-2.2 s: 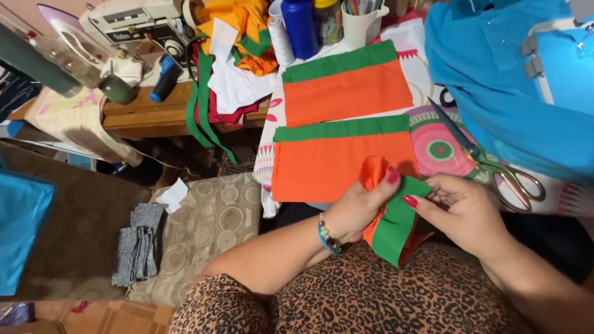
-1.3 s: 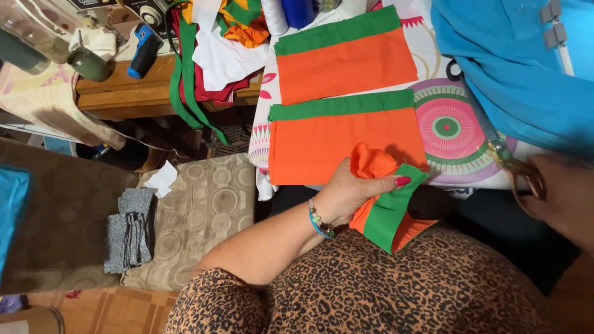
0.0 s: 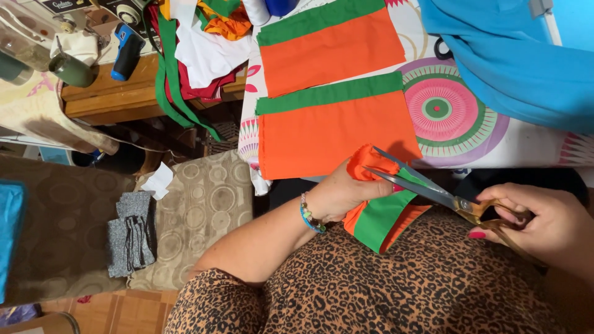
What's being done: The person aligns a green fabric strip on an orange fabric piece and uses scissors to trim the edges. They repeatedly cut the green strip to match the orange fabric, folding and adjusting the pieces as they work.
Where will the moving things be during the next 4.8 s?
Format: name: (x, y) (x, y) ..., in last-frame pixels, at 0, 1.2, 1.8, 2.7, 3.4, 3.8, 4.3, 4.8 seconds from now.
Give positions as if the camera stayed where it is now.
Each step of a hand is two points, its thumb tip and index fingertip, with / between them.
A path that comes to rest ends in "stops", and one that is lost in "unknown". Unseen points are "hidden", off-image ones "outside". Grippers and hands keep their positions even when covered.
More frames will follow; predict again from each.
gold-handled tailor scissors: (461, 205) (455, 202) (453, 203) (447, 203) (446, 202) (464, 138) (438, 102) (438, 102)
orange fabric piece with green strip: (382, 204) (382, 202) (382, 203) (384, 205) (386, 206) (343, 221) (246, 228) (214, 183)
left hand: (394, 187)/(394, 181) (391, 175)/(398, 167) (390, 175)/(395, 171) (394, 180)/(401, 170) (399, 178)/(405, 170) (351, 200)/(355, 193) (227, 198)/(223, 179) (206, 145)/(205, 130)
right hand: (472, 234)/(481, 205) (465, 235)/(478, 200) (463, 232)/(476, 202) (459, 233)/(471, 203) (457, 231)/(471, 202) (484, 167)/(499, 160) (406, 158)/(401, 138) (392, 206)/(376, 159)

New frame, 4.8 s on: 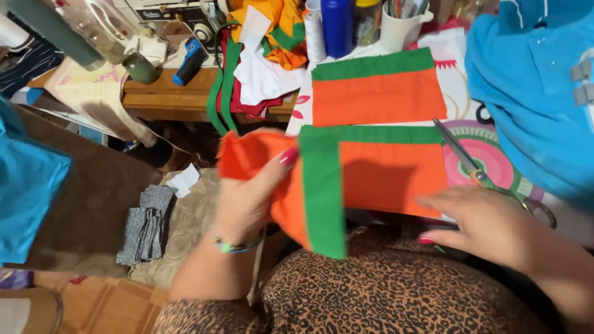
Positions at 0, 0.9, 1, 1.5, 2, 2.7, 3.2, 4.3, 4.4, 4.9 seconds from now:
gold-handled tailor scissors: (481, 176) (481, 176) (481, 176) (481, 176) (478, 176) (487, 189) (533, 196) (463, 241) (463, 240) (467, 244)
orange fabric piece with green strip: (292, 186) (326, 72) (340, 66) (348, 70) (399, 87) stops
orange fabric piece with green strip: (381, 172) (381, 172) (381, 172) (381, 172) (381, 172) (374, 167) (369, 130) (397, 241) stops
left hand: (291, 152)/(290, 140) (304, 79)/(309, 69) (311, 78)/(316, 68) (321, 80)/(322, 66) (393, 135)/(393, 118) (422, 127)/(417, 119) (386, 68)/(377, 73) (426, 223)/(437, 218) (425, 221)/(435, 217) (425, 210)/(395, 221)
right hand: (425, 246)/(415, 199) (432, 48)/(442, 27) (428, 40)/(436, 23) (415, 61)/(422, 39) (481, 176)/(482, 173) (498, 227)/(516, 207) (533, 237)/(541, 213) (476, 270)/(485, 234) (474, 268)/(483, 235) (485, 269)/(486, 245)

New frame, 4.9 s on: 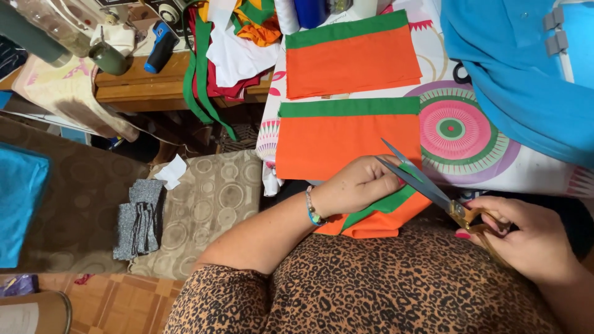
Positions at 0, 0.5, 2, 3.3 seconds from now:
gold-handled tailor scissors: (456, 210) (457, 208) (456, 210) (504, 159)
orange fabric piece with green strip: (382, 210) (385, 210) (393, 215) (395, 207)
left hand: (405, 179)/(376, 193) (408, 180)/(386, 194) (415, 193)/(389, 203) (413, 212)/(395, 205)
right hand: (471, 231)/(471, 208) (463, 235)/(473, 206) (458, 235)/(471, 207) (444, 195)/(460, 163)

